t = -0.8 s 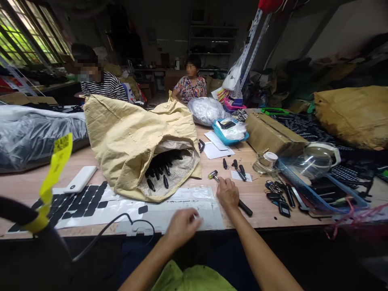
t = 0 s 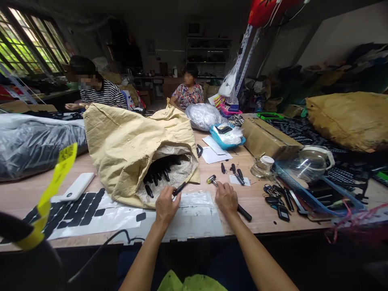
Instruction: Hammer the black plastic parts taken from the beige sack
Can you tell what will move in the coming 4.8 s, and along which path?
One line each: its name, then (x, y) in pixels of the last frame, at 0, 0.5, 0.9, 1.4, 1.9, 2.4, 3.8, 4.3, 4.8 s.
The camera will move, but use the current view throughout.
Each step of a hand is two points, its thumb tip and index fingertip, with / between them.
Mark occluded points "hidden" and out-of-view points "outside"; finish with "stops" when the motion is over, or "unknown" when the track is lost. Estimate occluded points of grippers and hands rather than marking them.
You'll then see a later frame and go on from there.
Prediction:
small hammer with black handle: (229, 198) (229, 198) (224, 197) (207, 212) (218, 205) (233, 198) stops
black plastic part: (179, 189) (194, 200) (194, 199) (193, 198) (194, 199) (195, 199) hidden hidden hidden
left hand: (177, 193)/(177, 192) (191, 202)/(192, 199) (191, 202)/(192, 199) (191, 201)/(191, 200) (191, 201)/(191, 200) (192, 201)/(192, 201) (191, 282)/(197, 271) unknown
right hand: (219, 188)/(216, 183) (218, 188)/(215, 183) (218, 192)/(213, 184) (203, 207)/(195, 198) (213, 199)/(206, 191) (222, 187)/(220, 181) stops

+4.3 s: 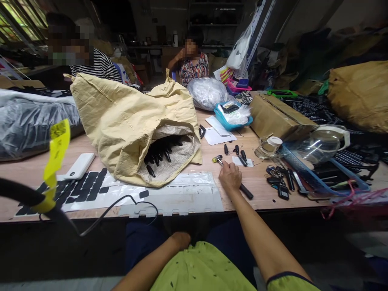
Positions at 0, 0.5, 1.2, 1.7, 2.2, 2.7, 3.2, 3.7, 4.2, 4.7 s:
small hammer with black handle: (233, 178) (232, 178) (233, 179) (233, 178) (234, 178) (233, 177) (229, 173) (209, 190) (214, 190) (233, 178)
black plastic part: (150, 171) (150, 171) (150, 171) (150, 171) (152, 169) (191, 178) stops
right hand: (223, 168)/(222, 162) (223, 168)/(221, 162) (223, 168)/(221, 163) (223, 168)/(222, 163) (224, 168)/(222, 163) (223, 168)/(221, 162) (223, 169)/(219, 162) (205, 187)/(197, 178) (209, 185)/(202, 178) (224, 167)/(221, 162)

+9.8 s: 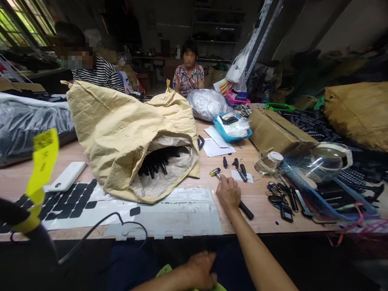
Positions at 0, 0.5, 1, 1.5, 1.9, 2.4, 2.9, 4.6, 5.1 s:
small hammer with black handle: (232, 193) (230, 192) (230, 191) (230, 191) (209, 204) (208, 204) (230, 192) stops
black plastic part: hidden (163, 165) (168, 176) (189, 193) (188, 193) (189, 192) (189, 193) hidden hidden
left hand: (220, 282)/(220, 269) (167, 165)/(164, 170) (170, 177)/(169, 177) (188, 195)/(189, 192) stops
right hand: (221, 182)/(220, 176) (220, 181)/(219, 175) (220, 181)/(219, 175) (220, 180)/(219, 174) (206, 198)/(198, 189) (203, 201)/(195, 192) (220, 181)/(215, 175) stops

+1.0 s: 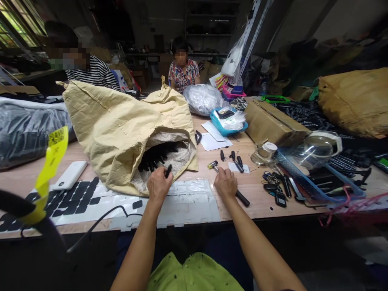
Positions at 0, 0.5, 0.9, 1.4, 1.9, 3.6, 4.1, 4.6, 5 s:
small hammer with black handle: (229, 184) (228, 183) (208, 196) (207, 196) (228, 184) stops
black plastic part: (168, 171) (188, 187) (188, 187) (189, 186) (189, 187) hidden hidden hidden hidden
left hand: (170, 172)/(169, 172) (188, 189)/(189, 186) stops
right hand: (219, 174)/(218, 168) (219, 174)/(217, 168) (205, 190)/(197, 182) (202, 193)/(195, 185) (218, 174)/(214, 169) (218, 173)/(216, 170) stops

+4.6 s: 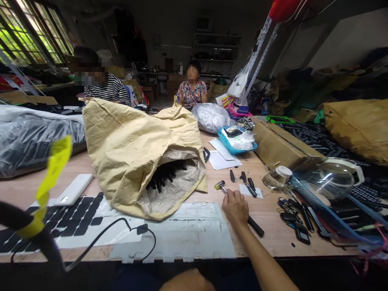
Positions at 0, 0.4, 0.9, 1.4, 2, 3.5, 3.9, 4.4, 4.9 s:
small hammer with black handle: (239, 209) (238, 207) (238, 208) (237, 207) (218, 223) (237, 209) stops
black plastic part: hidden (157, 184) (167, 194) (196, 210) (195, 208) (194, 210) (202, 232) hidden hidden
left hand: outside/(214, 290) (160, 185)/(158, 187) (169, 196)/(167, 196) (194, 212)/(196, 208) (194, 210)/(195, 207) (193, 213)/(195, 211) (200, 237)/(203, 233) unknown
right hand: (227, 196)/(226, 191) (227, 196)/(225, 191) (226, 195)/(225, 191) (226, 194)/(224, 190) (213, 216)/(205, 205) (227, 196)/(223, 189) stops

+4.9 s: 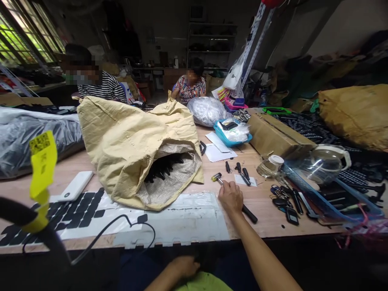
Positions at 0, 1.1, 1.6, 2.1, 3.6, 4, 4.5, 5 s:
small hammer with black handle: (234, 198) (233, 197) (233, 196) (218, 211) (232, 197) stops
black plastic part: hidden (184, 184) (194, 199) (196, 201) (197, 199) (215, 278) hidden hidden
left hand: (203, 266)/(202, 259) (184, 186)/(184, 178) (193, 202)/(193, 198) (196, 206)/(195, 191) (195, 200)/(197, 200) (213, 285)/(215, 281) unknown
right hand: (223, 187)/(222, 183) (223, 186)/(222, 182) (223, 185)/(221, 182) (212, 203)/(205, 193) (220, 187)/(218, 180) stops

